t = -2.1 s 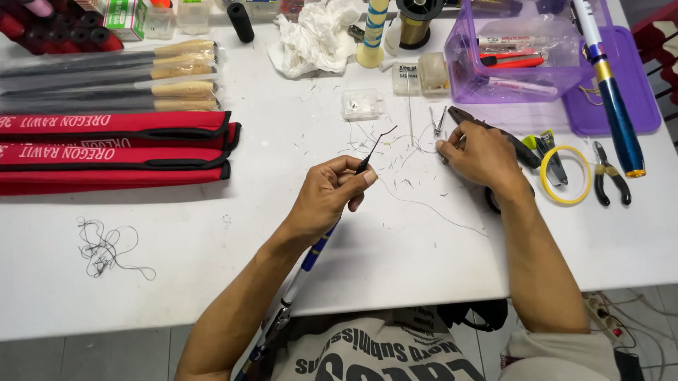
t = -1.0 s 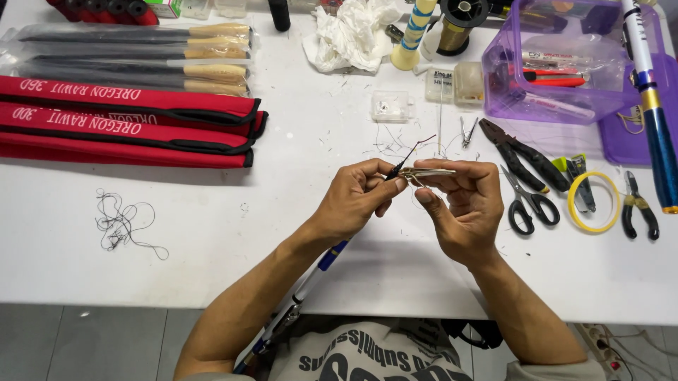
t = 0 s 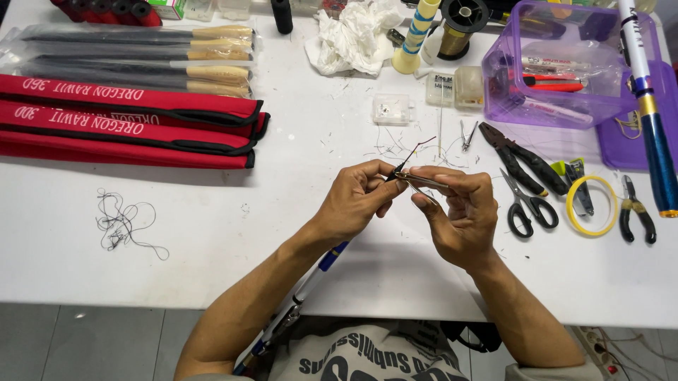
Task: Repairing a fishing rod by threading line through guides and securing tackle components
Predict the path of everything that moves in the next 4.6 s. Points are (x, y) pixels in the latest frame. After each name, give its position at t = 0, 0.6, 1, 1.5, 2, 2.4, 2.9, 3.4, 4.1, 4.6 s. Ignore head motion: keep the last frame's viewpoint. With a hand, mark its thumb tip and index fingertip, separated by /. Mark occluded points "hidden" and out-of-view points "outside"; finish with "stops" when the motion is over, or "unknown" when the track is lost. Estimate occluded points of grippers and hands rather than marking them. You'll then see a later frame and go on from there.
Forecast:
gold metal nail clipper: (424, 182) (484, 172) stops
thin strand of black thread: hidden (442, 219) (426, 202) (409, 183) (413, 180) stops
left hand: (405, 182)/(409, 180) (404, 185)/(402, 188) (402, 182)/(408, 180) (396, 188)/(395, 171) (397, 176)/(395, 177) (391, 165)/(408, 175) (401, 171)/(409, 169) (395, 170)/(400, 174) (403, 177)/(407, 177) (397, 172)/(403, 173)
right hand: (416, 198)/(439, 181) (472, 163)/(488, 155) (427, 177)/(402, 163) (422, 186)/(417, 189) (426, 188)/(425, 194) (431, 187)/(429, 193) stops

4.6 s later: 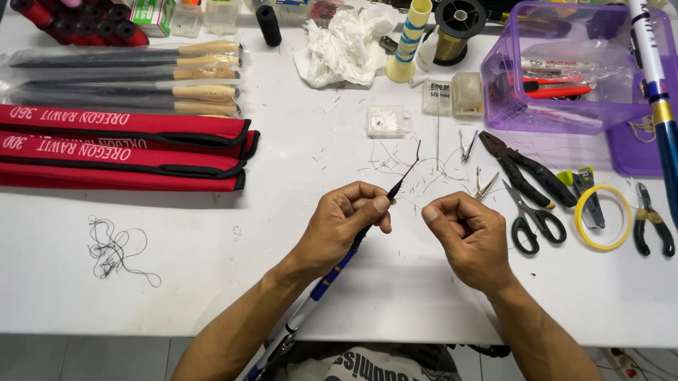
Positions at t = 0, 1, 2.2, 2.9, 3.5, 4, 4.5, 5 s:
blue and white telescopic fishing rod: (320, 289) (321, 292) (326, 297) (333, 302) (326, 298) stops
thin strand of black thread: (410, 204) (412, 207) (414, 211) (424, 211) (410, 213) stops
left hand: (386, 201)/(394, 199) (386, 201)/(403, 210) (392, 204)/(411, 211) (406, 224)/(412, 219) (398, 213)/(404, 210) (395, 214)/(410, 217) (390, 209)/(408, 218) (397, 218)/(399, 212)
right hand: (428, 212)/(426, 219) (429, 213)/(427, 220) (423, 216)/(421, 222) (434, 204)/(422, 212) (419, 224)/(414, 220) (420, 220)/(415, 220) (424, 220)/(422, 221) (425, 224)/(422, 226)

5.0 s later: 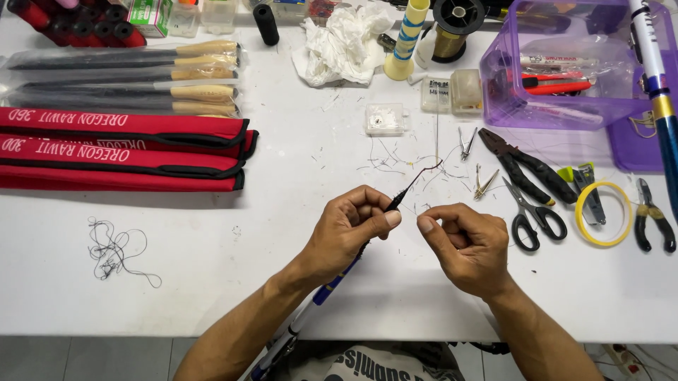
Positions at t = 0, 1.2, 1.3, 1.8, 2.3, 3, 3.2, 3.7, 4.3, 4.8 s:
left hand: (396, 216)/(398, 209) (392, 202)/(398, 236) (393, 201)/(398, 238) (400, 216)/(413, 231) (401, 230)/(404, 215) (396, 218)/(404, 209) (395, 218)/(399, 213) (391, 209)/(405, 214) (393, 222)/(397, 209) (393, 215)/(404, 207)
right hand: (424, 221)/(422, 223) (426, 228)/(421, 229) (426, 227)/(419, 228) (418, 230)/(409, 232) (427, 227)/(418, 222) (430, 226)/(425, 222) stops

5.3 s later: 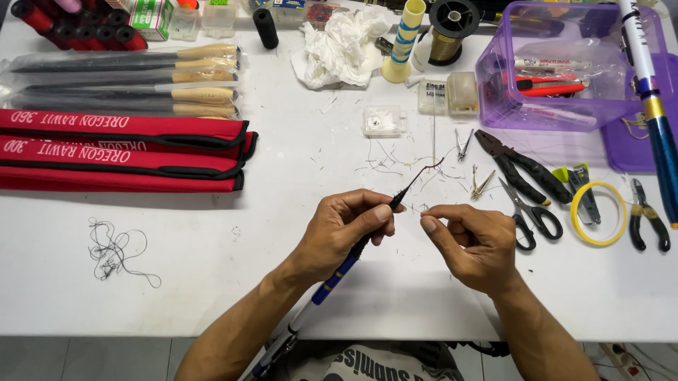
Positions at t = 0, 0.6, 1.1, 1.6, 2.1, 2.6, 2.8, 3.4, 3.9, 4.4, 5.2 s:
left hand: (388, 209)/(401, 207) (383, 204)/(400, 204) (388, 216)/(390, 200) (392, 220)/(395, 202) (382, 202)/(401, 203) (382, 202)/(399, 205) (385, 208)/(399, 200) (381, 202)/(398, 205) (390, 208)/(406, 211) (393, 222)/(393, 209) (399, 223)/(406, 213)

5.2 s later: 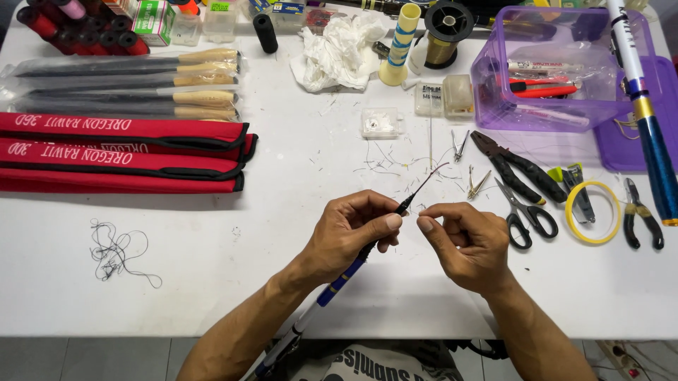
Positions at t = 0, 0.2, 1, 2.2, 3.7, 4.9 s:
blue and white telescopic fishing rod: (327, 295) (327, 296) (321, 294) (299, 281) (298, 282) (294, 292)
long thin metal needle: (430, 142) (430, 142) (430, 142) (425, 122) (405, 152) (379, 216)
left hand: (396, 221)/(403, 212) (396, 217)/(406, 214) (400, 221)/(400, 215) (365, 197)/(366, 193) (365, 198)/(368, 194) (366, 201)/(367, 199)
right hand: (424, 221)/(423, 217) (424, 221)/(423, 217) (411, 226)/(408, 227) (428, 140)/(434, 143) (410, 150)/(409, 153) (410, 228)/(413, 226)

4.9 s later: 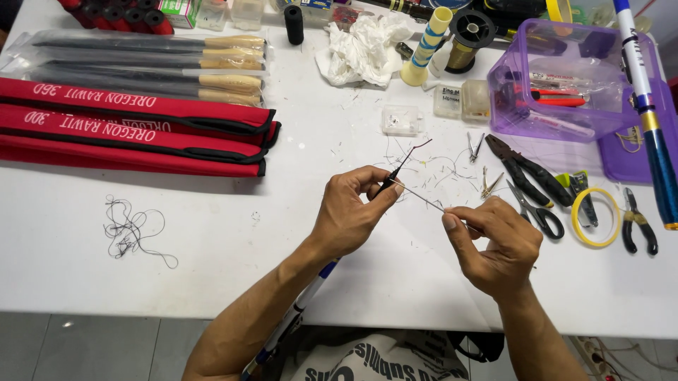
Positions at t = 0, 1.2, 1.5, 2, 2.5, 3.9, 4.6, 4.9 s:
blue and white telescopic fishing rod: (325, 272) (325, 271) (326, 270) (326, 268) (329, 267) (335, 268) stops
gold metal nail clipper: (489, 185) (489, 185) (489, 185) (489, 185) (489, 185) (489, 185) (486, 183) (509, 174)
long thin metal needle: (423, 198) (432, 194) (482, 135) (448, 107) (455, 138) stops
left hand: (402, 187)/(400, 186) (400, 188)/(398, 186) (400, 185)/(397, 192) (398, 188)/(398, 187) (402, 188)/(399, 185) (407, 188)/(400, 177) (390, 174)/(400, 181) (405, 181)/(398, 182)
right hand: (445, 213)/(447, 211) (456, 213)/(458, 209) (497, 156)/(493, 161) (444, 129)/(453, 137) (424, 160)/(400, 158) (430, 187)/(421, 185) (491, 180)/(494, 187) (509, 153)/(510, 169)

